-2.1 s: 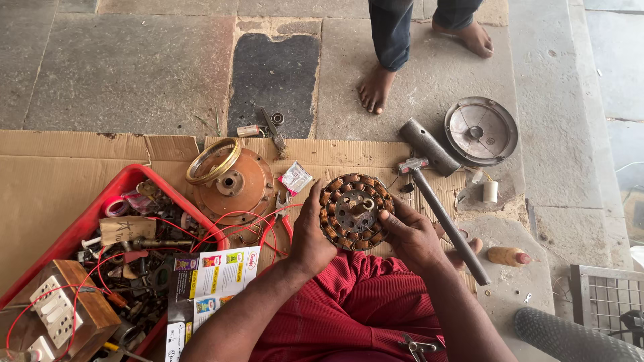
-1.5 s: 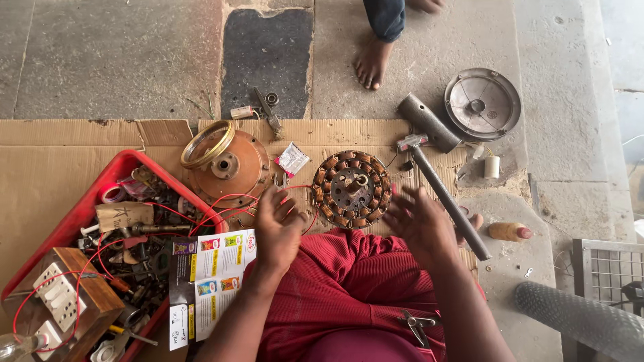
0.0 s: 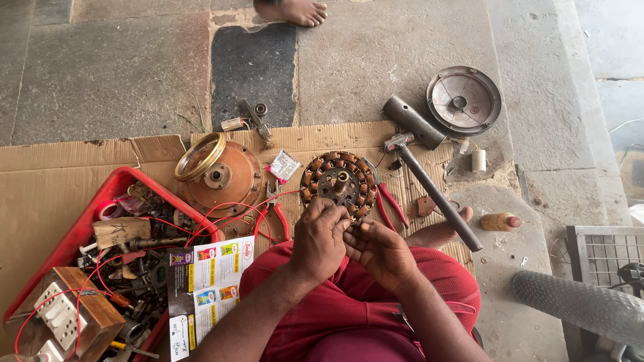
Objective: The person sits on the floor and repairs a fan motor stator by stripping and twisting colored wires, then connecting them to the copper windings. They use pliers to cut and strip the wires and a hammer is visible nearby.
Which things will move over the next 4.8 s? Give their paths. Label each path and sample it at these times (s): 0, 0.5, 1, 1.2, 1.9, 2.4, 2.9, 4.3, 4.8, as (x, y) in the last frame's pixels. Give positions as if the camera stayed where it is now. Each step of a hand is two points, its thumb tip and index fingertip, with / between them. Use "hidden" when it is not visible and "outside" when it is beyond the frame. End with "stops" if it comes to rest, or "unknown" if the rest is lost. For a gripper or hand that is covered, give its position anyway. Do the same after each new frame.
right hand: (368, 225)/(360, 224) (366, 219)/(360, 210) (365, 215)/(368, 197) (361, 216)/(369, 192) (369, 225)/(367, 205) (367, 219)/(367, 201) stops

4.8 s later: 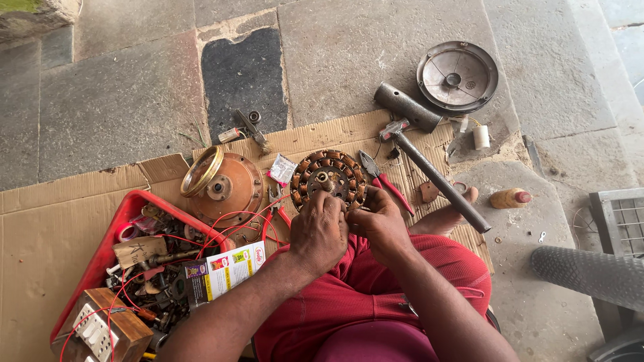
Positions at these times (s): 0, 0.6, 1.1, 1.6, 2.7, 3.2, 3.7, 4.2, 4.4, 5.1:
colorful printed paper leaflet: (223, 277) (223, 277) (223, 277) (223, 277) (101, 351) outside (156, 315) (169, 308) (173, 310) (184, 302)
bunch of short red, yellow and blue wires: hidden hidden hidden hidden hidden (198, 326) hidden hidden hidden (271, 341)
left hand: (344, 216)/(338, 206) (342, 213)/(340, 207) (343, 213)/(338, 206) (333, 212)/(337, 201) outside/(134, 360) (65, 353)/(70, 344) (245, 325)/(236, 330) (259, 318)/(264, 317) (263, 325)/(260, 328) (251, 349)/(252, 342)
right hand: (351, 213)/(357, 189) (348, 211)/(355, 188) (349, 210)/(355, 187) (357, 219)/(358, 189) (444, 193)/(437, 181) (442, 184)/(440, 172) (441, 201)/(437, 183) (450, 211)/(449, 192) (451, 211)/(448, 195) (371, 247)/(366, 237)

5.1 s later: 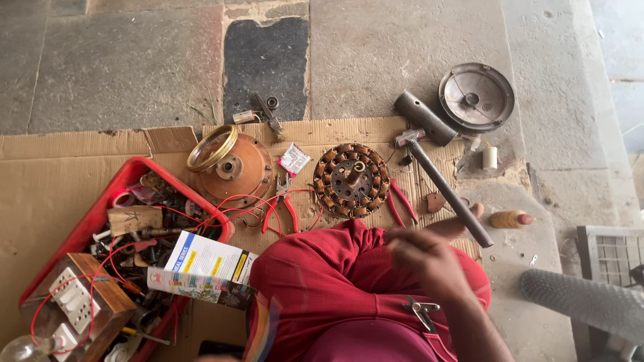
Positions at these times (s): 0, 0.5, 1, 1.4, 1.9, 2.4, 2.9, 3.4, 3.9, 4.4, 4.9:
bunch of short red, yellow and blue wires: (262, 330) (321, 294) (366, 278) (367, 275) (299, 260) (314, 205) (331, 186) (332, 188) (331, 189) (329, 184) (334, 168)
left hand: (240, 336)/(240, 329) (307, 339)/(315, 332) (348, 299)/(355, 291) (346, 293)/(352, 291) (314, 276)/(315, 266) (344, 213)/(342, 203) (362, 203)/(352, 189) (365, 200)/(357, 190) (364, 203)/(356, 188) (348, 191)/(351, 181) (357, 189)/(350, 175)
right hand: (394, 245)/(388, 235) (347, 325)/(332, 295) (365, 286)/(360, 287) (370, 277)/(363, 272) (381, 229)/(382, 215) (370, 201)/(371, 194) (373, 182)/(369, 172) (364, 187)/(365, 182) (373, 194)/(370, 183) (369, 203)/(368, 193) (371, 201)/(372, 193)

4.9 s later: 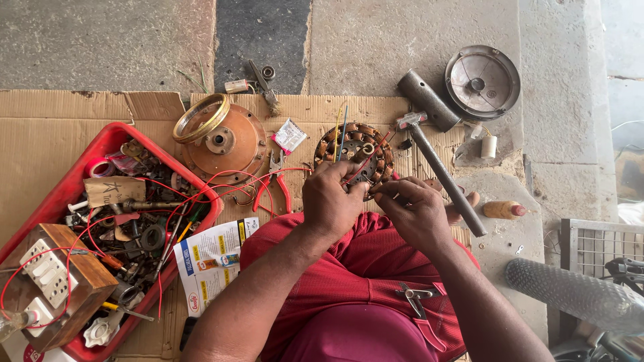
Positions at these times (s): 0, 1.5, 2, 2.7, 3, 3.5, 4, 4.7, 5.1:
bunch of short red, yellow and blue wires: (338, 159) (346, 156) (346, 173) (345, 172) (346, 172) (345, 172) (267, 180) (349, 181) (350, 181)
left hand: (364, 185)/(357, 170) (364, 180)/(365, 170) (368, 192)/(368, 183) (369, 189)/(364, 183) (369, 189)/(365, 183) (369, 187)/(364, 180) (306, 192)/(305, 191) (369, 201)/(371, 188) (369, 195)/(373, 188)
right hand: (379, 199)/(379, 190) (377, 193)/(376, 186) (378, 189)/(376, 185) (383, 180)/(378, 169) (371, 180)/(366, 168) (379, 181)/(377, 175) (372, 189)/(371, 174) (391, 195)/(390, 187) (386, 206)/(388, 197)

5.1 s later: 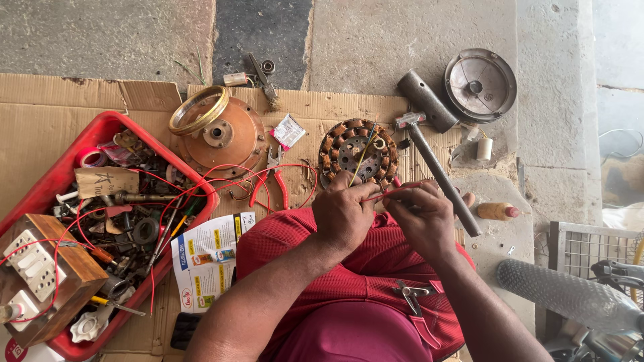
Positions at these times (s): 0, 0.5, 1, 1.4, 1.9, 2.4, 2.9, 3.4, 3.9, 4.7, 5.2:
bunch of short red, yellow and blue wires: (354, 179) (357, 179) (358, 164) (358, 162) (357, 162) (357, 164) (358, 161) (359, 161) (359, 158) (345, 139) (344, 129)
left hand: (373, 193)/(377, 186) (373, 198)/(382, 191) (368, 190)/(384, 176) (372, 193)/(383, 184) (371, 192)/(381, 182) (374, 189)/(379, 181) (370, 184)/(373, 174) (370, 180)/(372, 167) (372, 180)/(373, 171) (370, 165)/(364, 133) (375, 157)/(373, 138)
right hand: (389, 205)/(391, 196) (392, 201)/(391, 195) (385, 204)/(383, 197) (384, 202)/(384, 195) (378, 199)/(383, 189) (382, 184)/(385, 185) (386, 180)/(389, 187) (382, 179)/(383, 181) (392, 176)/(390, 180) (406, 188)/(398, 180) (405, 173)/(396, 158)

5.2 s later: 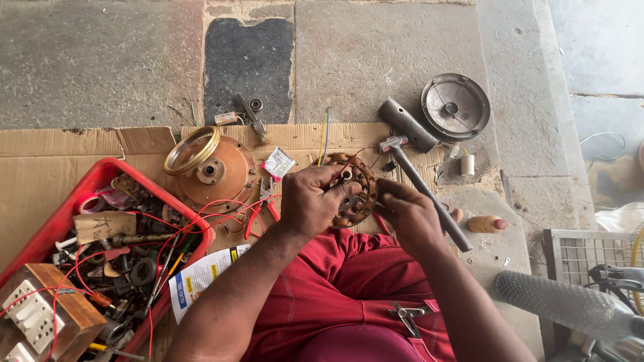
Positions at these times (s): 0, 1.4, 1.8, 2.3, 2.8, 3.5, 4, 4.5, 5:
bunch of short red, yellow and blue wires: (324, 161) (352, 147) (355, 148) (357, 148) stops
left hand: (355, 185)/(352, 167) (358, 183)/(365, 165) (365, 177)/(365, 164) (366, 179)/(363, 165) (368, 181)/(366, 166) stops
right hand: (389, 196)/(380, 182) (377, 181)/(375, 172) (378, 183)/(379, 176) (379, 177)/(377, 166) (377, 177)/(375, 169) (378, 172)/(376, 175) (377, 188)/(371, 167) (377, 182)/(374, 166) (375, 176)/(380, 175)

